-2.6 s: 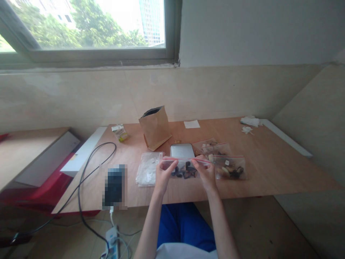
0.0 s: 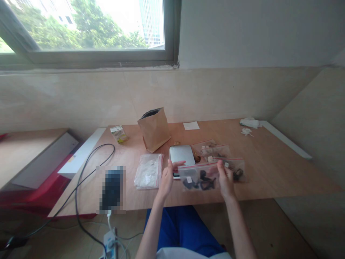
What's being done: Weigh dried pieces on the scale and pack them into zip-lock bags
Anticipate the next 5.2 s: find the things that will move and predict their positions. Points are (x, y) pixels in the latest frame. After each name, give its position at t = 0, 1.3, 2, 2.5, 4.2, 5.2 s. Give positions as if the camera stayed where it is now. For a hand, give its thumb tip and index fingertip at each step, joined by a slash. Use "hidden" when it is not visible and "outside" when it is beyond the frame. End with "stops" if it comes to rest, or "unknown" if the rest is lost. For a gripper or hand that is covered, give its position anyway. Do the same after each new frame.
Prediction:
clear zip-lock bag of dark dried pieces: (200, 177) (231, 164) stops
brown kraft paper pouch: (154, 130) (154, 131) (159, 136) (162, 143) (161, 147) (159, 136)
brown dried peel piece: hidden (195, 155) (177, 148) (178, 151) stops
left hand: (169, 160)/(181, 162) (154, 148)/(149, 142) (152, 148)/(149, 144) stops
right hand: (220, 161)/(210, 170) (197, 158)/(193, 153) (177, 141)/(174, 139) (181, 137)/(180, 139) (156, 151)/(150, 151) (183, 145)/(180, 148)

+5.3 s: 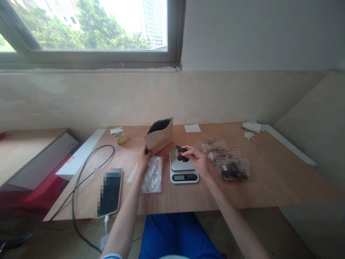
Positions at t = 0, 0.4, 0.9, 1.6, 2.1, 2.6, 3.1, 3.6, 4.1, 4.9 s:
brown kraft paper pouch: (160, 137) (159, 135) (158, 134) (160, 138) (164, 146) (163, 146) (157, 133) stops
handful of dried peel pieces: (183, 153) (179, 159) (184, 160) stops
small bunch of dried peel pieces: hidden hidden hidden hidden hidden hidden (186, 148) (189, 165) (189, 164) (188, 162)
right hand: (185, 153)/(182, 156) (179, 159)/(175, 159) (191, 155)/(190, 153) (192, 139)/(186, 138) unknown

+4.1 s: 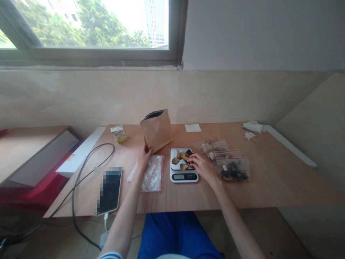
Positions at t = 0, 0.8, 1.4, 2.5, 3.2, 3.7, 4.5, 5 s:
clear zip-lock bag with red seal: hidden hidden hidden hidden (152, 175) (154, 169) (161, 161) (163, 163)
left hand: (153, 147)/(151, 146) (153, 147)/(151, 146) (152, 147)/(150, 146) (155, 153)/(154, 161) (156, 171)/(157, 166) (152, 167)/(154, 161) (149, 157)/(154, 156) (152, 159)/(156, 159)
right hand: (192, 162)/(186, 163) (193, 158)/(188, 159) (185, 160)/(181, 161) (194, 152)/(191, 150) (196, 153)/(193, 151) (173, 166)/(173, 162) (184, 165)/(190, 159) (189, 163)/(188, 162)

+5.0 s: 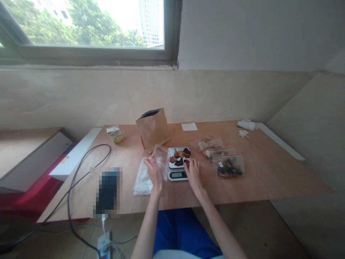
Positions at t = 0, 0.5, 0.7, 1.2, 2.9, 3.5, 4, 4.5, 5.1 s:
handful of dried peel pieces: (181, 155) (180, 155) (180, 155) (183, 154) (181, 152) (186, 152) (185, 154) (178, 150) (163, 162)
small bunch of dried peel pieces: (185, 164) (169, 158) (158, 165) (159, 166) (160, 166) (162, 167) (162, 167) (164, 166) hidden
left hand: (150, 158)/(153, 158) (152, 160)/(155, 160) (148, 162)/(151, 161) (148, 167)/(151, 164) (150, 165)/(150, 162) (152, 165)/(154, 164) (152, 166)/(152, 163) (153, 164)/(154, 163) (149, 164)/(151, 163)
right hand: (186, 162)/(185, 160) (176, 152)/(171, 149) (177, 160)/(172, 157) (179, 168)/(172, 167) (176, 153)/(171, 151) (164, 163)/(155, 163) (184, 156)/(182, 151) (176, 153)/(172, 149) (168, 164)/(172, 149)

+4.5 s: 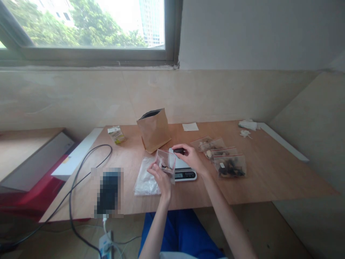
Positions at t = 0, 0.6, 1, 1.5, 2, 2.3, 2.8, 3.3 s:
clear zip-lock bag with red seal: (166, 165) (162, 165) (178, 170) (183, 170) stops
handful of dried peel pieces: (179, 150) (163, 163) (177, 174) (184, 176) stops
left hand: (154, 165)/(155, 163) (150, 165)/(151, 163) (159, 161)/(158, 156) (167, 163)/(167, 162) (167, 165)/(168, 167) (164, 163)/(165, 165) (167, 163)/(167, 159) (168, 164)/(170, 164)
right hand: (176, 153)/(173, 150) (169, 164)/(173, 150) (185, 160)/(177, 163) (197, 158)/(193, 158) (210, 159)/(204, 161) (208, 161)/(203, 162) (204, 161)/(200, 165) (203, 161)/(199, 162)

